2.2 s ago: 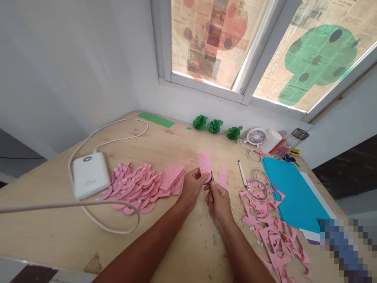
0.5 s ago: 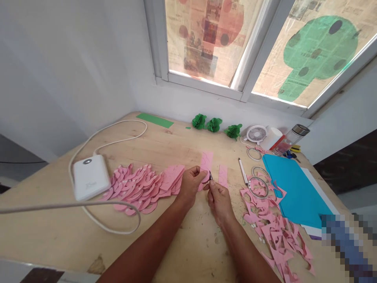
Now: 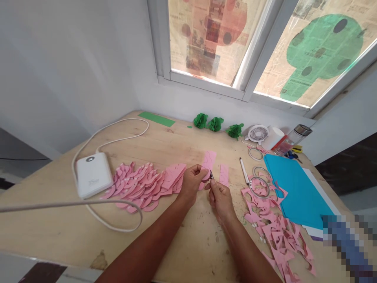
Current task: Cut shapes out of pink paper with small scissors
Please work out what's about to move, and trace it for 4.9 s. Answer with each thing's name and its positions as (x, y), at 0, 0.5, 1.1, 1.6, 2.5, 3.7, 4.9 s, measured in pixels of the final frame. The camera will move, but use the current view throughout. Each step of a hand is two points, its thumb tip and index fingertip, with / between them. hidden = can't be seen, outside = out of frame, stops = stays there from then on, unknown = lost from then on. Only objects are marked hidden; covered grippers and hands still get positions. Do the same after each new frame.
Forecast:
right hand: (211, 180)/(207, 189) (212, 180)/(207, 189) (212, 180)/(207, 189) (212, 180)/(207, 189) (212, 180)/(207, 189) (213, 180)/(208, 189) (218, 179)/(215, 191)

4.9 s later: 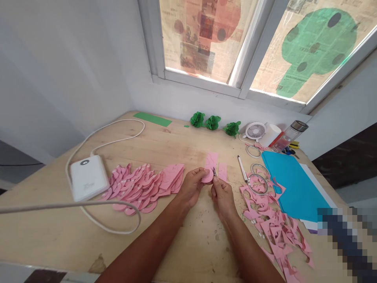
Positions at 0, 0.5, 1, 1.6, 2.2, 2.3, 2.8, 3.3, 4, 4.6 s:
pink paper piece: (210, 167) (211, 169) (212, 168) (210, 172) (212, 174) (212, 174) (212, 174) (213, 174) (212, 175) (211, 177)
small scissors: (214, 177) (218, 177) (218, 177) (218, 181) (220, 184) (220, 185) (219, 187) stops
right hand: (216, 178)/(214, 190) (219, 177)/(218, 192) (219, 178)/(218, 192) (219, 179)/(217, 190) (220, 179)/(215, 190) (219, 179)/(213, 188) (217, 180)/(209, 187) (216, 180)/(209, 187) (217, 181)/(211, 191) (219, 183)/(218, 197)

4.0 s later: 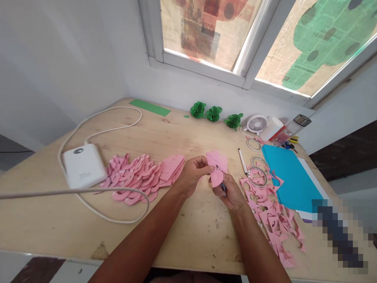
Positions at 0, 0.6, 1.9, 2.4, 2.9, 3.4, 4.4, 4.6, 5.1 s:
right hand: (219, 173)/(213, 183) (222, 176)/(220, 189) (221, 174)/(223, 189) (221, 175)/(222, 189) (221, 174)/(222, 188) (221, 174)/(222, 188) (220, 172)/(221, 186) (220, 172)/(218, 184) (218, 173)/(221, 186)

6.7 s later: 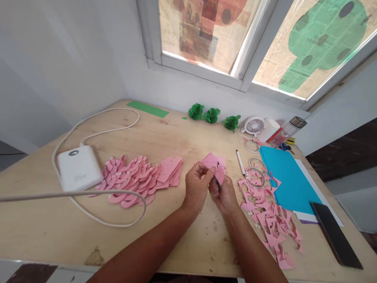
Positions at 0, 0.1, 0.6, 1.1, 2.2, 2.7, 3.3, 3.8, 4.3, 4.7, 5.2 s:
pink paper piece: (215, 167) (215, 166) (214, 166) (214, 165) (212, 167) (213, 166) (212, 166) (210, 169) (210, 170) (208, 171) (207, 171)
small scissors: (217, 182) (218, 181) (217, 181) (217, 181) (216, 182) (216, 180) (216, 177) (214, 174) stops
left hand: (215, 170)/(211, 174) (215, 170)/(211, 174) (216, 169)/(210, 174) (215, 168)/(211, 173) (213, 167)/(207, 171) (212, 167)/(207, 173) (212, 166)/(207, 170) stops
right hand: (218, 172)/(218, 189) (219, 172)/(218, 189) (219, 171)/(217, 188) (217, 171)/(216, 188) (213, 173)/(210, 183) (214, 172)/(209, 181) (213, 173)/(211, 184) (213, 173)/(212, 186) (214, 173)/(215, 188) stops

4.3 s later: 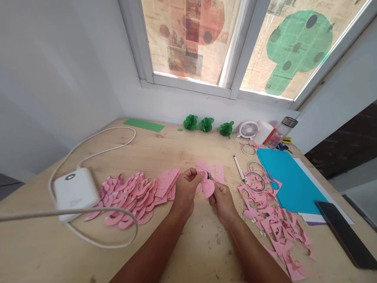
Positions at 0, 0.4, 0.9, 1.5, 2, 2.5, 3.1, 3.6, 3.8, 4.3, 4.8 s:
right hand: (210, 181)/(213, 197) (212, 181)/(214, 197) (211, 182)/(212, 197) (210, 182)/(212, 198) (210, 182)/(210, 198) (210, 181)/(210, 196) (209, 181)/(205, 193) (209, 181)/(205, 193) (210, 181)/(205, 192) (209, 181)/(207, 195) (210, 181)/(213, 196)

